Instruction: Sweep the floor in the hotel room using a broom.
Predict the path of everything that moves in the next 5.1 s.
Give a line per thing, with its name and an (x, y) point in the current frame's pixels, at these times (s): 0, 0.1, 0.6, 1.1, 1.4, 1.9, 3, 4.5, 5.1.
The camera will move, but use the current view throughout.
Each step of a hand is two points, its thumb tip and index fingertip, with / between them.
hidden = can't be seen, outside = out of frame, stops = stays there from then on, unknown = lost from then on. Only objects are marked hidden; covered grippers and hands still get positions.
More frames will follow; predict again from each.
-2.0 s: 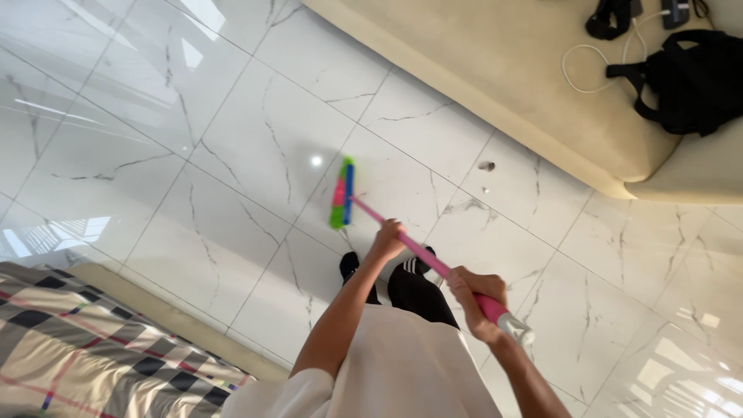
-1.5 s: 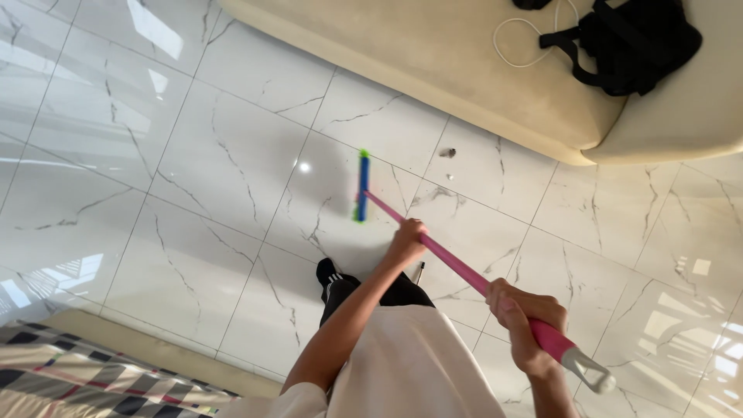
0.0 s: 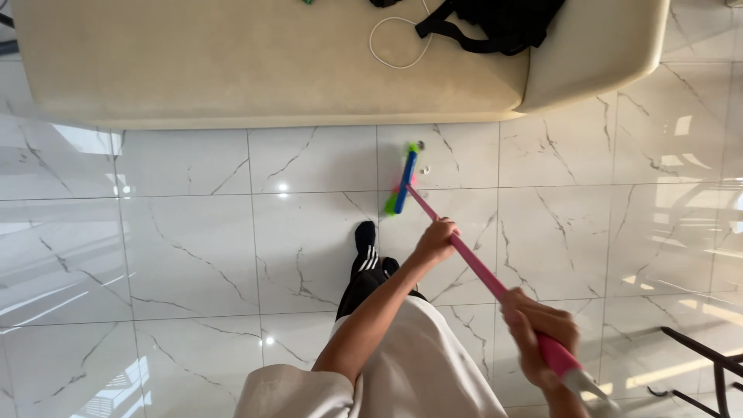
broom with pink handle and blue-green head: (459, 245) (458, 242) (348, 198) (485, 227) (551, 236) (615, 231) hidden (565, 129) (618, 195)
brown feather duster: hidden hidden hidden hidden hidden hidden (428, 314) outside outside
small dark dust clump: (420, 145) (426, 148) (459, 148) stops
left hand: (457, 238)/(457, 236) (457, 239)/(456, 237) (337, 193)/(337, 189) (470, 227)/(472, 224) (515, 229)/(513, 230) (570, 224)/(567, 209) (426, 275)/(424, 274) (436, 121)/(445, 75) (574, 194)/(558, 200)
right hand: (512, 306)/(512, 326) (532, 317)/(524, 336) (397, 209)/(402, 231) (556, 268)/(550, 295) (694, 292)/(675, 318) outside unknown

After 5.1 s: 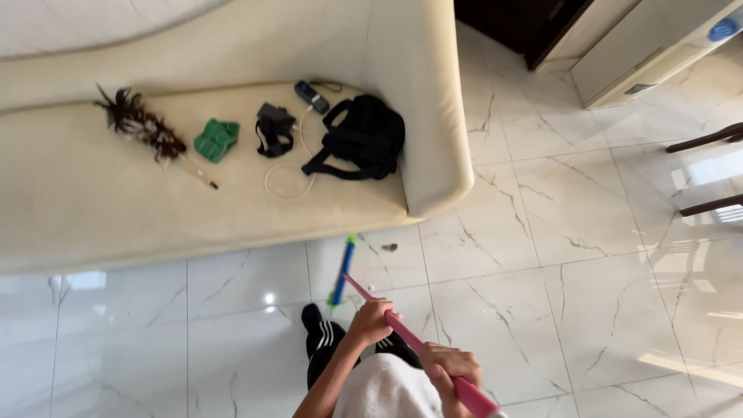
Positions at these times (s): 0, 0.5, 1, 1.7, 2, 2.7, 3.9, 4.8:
broom with pink handle and blue-green head: (395, 323) (443, 328) (409, 341) (399, 352) (355, 345) (492, 316) (454, 339) (444, 332)
left hand: (399, 315)/(387, 322) (440, 318)/(431, 326) (404, 333)/(401, 336) (400, 336)/(398, 337) (349, 337)/(350, 338) (481, 311)/(485, 322) (437, 327)/(440, 336) (426, 317)/(425, 319)
right hand: (425, 355)/(435, 374) (494, 372)/(502, 393) (489, 378)/(498, 405) (455, 414)/outside outside/(476, 407) outside (541, 366)/(560, 378) (522, 347)/(526, 360)

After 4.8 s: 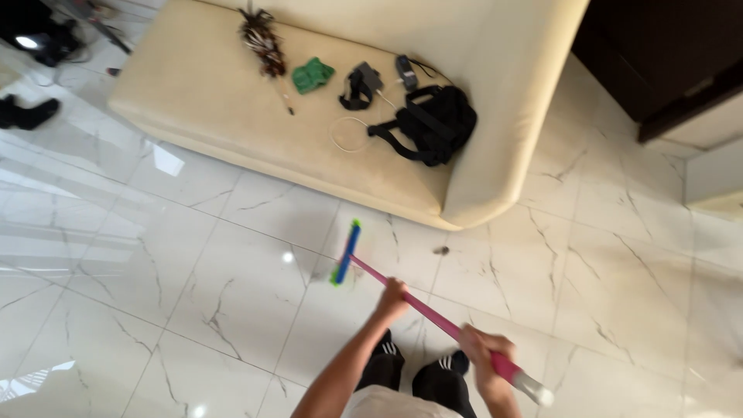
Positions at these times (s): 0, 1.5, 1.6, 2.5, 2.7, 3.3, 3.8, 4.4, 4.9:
broom with pink handle and blue-green head: (416, 304) (614, 383) (592, 376) (566, 391) (505, 380) (490, 395) (456, 386) outside outside
small dark dust clump: (442, 251) (442, 251) (442, 251) (442, 251) (442, 251) (450, 310) hidden hidden hidden
left hand: (409, 296)/(407, 297) (571, 368)/(569, 372) (555, 362)/(552, 365) (535, 372)/(533, 370) (476, 362)/(475, 360) (482, 378)/(483, 375) (446, 368)/(447, 363) (571, 404)/(569, 403) (590, 413)/(589, 411)
right hand: (476, 334)/(474, 348) outside outside outside outside outside outside outside outside

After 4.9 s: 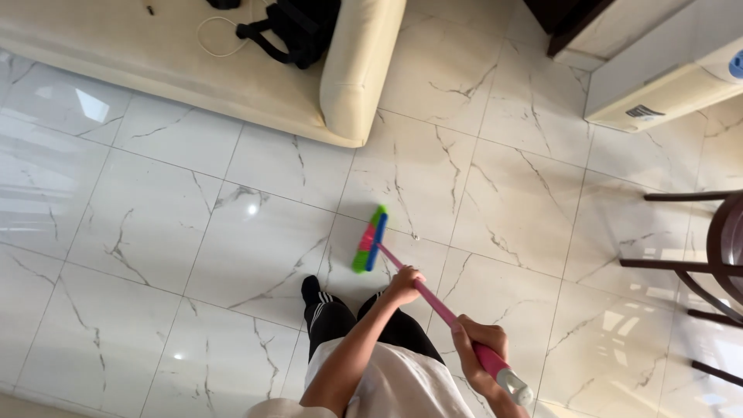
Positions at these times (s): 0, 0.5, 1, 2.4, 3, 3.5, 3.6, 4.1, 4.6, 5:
broom with pink handle and blue-green head: (425, 291) (427, 291) (473, 300) (420, 306) (348, 378) outside outside outside outside outside
small dark dust clump: hidden (376, 214) (469, 237) (460, 244) stops
small white scrap: (416, 236) (416, 236) (465, 265) (458, 270) (458, 270) (458, 270) (458, 270) (458, 270) hidden hidden
left hand: (421, 284)/(421, 283) (418, 282)/(417, 284) (459, 292)/(459, 293) (421, 299)/(421, 304) (351, 357)/(354, 357) (322, 410)/(326, 410) outside outside (326, 405)/(324, 405) outside
right hand: (456, 325)/(460, 348) (493, 334)/(488, 353) (529, 349)/(523, 358) (451, 329)/(451, 330) (371, 413)/(377, 411) outside outside outside outside outside

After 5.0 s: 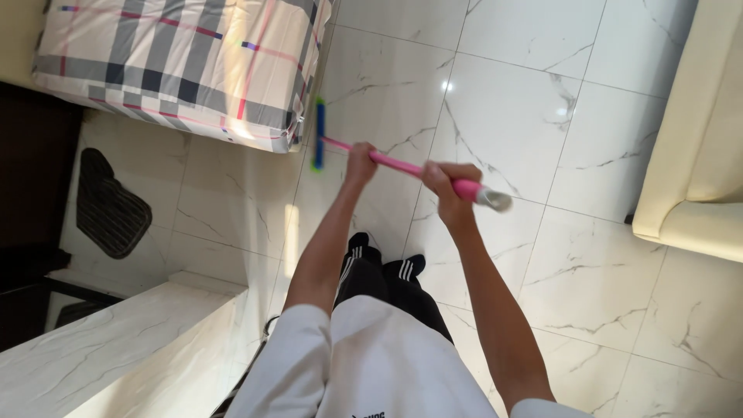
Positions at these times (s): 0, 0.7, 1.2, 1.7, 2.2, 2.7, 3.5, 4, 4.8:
broom with pink handle and blue-green head: (385, 160) (396, 212) (248, 238) (311, 257) (315, 288) (352, 313) (312, 354) (276, 378) (291, 366)
small curved dark feather: (271, 324) (271, 324) (271, 324) (271, 324) (271, 324) (271, 324) (271, 324) (271, 324) (323, 257)
left hand: (377, 151)/(374, 149) (415, 209)/(406, 212) (300, 224)/(302, 222) (339, 240)/(340, 235) (333, 266)/(330, 267) (370, 287)/(369, 284) (341, 317)/(335, 312) (302, 342)/(297, 337) (326, 319)/(321, 315)
right hand: (432, 165)/(426, 185) (378, 216)/(377, 232) (188, 260)/(213, 267) (258, 298)/(281, 317) (309, 331)/(328, 344) (366, 385)/(395, 401) outside outside outside

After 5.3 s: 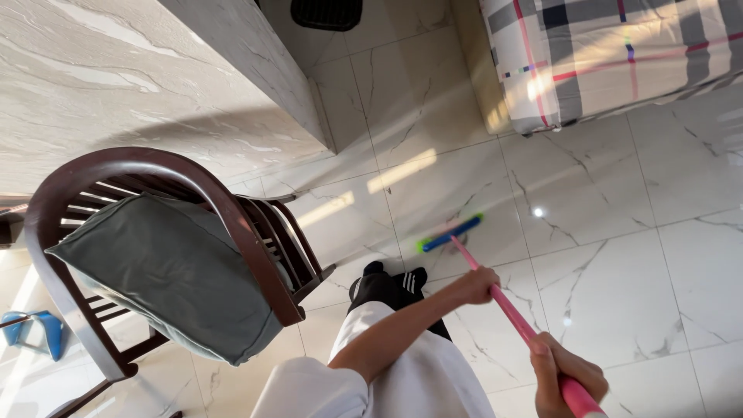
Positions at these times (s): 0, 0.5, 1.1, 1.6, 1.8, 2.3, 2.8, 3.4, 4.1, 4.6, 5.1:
broom with pink handle and blue-green head: (499, 296) (447, 162) (450, 123) (455, 48) (447, 40) (500, 112) outside outside (464, 54) (500, 54) (541, 217)
small curved dark feather: (454, 239) (481, 271) (481, 271) (481, 271) (481, 271) (481, 271) (481, 271) (481, 271) (481, 271) (481, 271) hidden
left hand: (495, 291)/(495, 290) (439, 167)/(445, 162) (448, 154)/(445, 153) (448, 90)/(449, 89) (439, 76)/(440, 75) (491, 146)/(488, 144) (497, 37)/(498, 17) outside/(440, 2) (484, 20)/(491, 45) (540, 43)/(542, 54) (608, 220)/(606, 240)
right hand: (538, 337)/(532, 346) (500, 177)/(504, 206) (470, 72)/(471, 90) (503, 1)/(494, 15) (486, 4)/(481, 26) (558, 96)/(541, 107) outside/(506, 10) (445, 15)/outside (455, 75)/(448, 69) (488, 65)/(475, 64) (518, 211)/(506, 209)

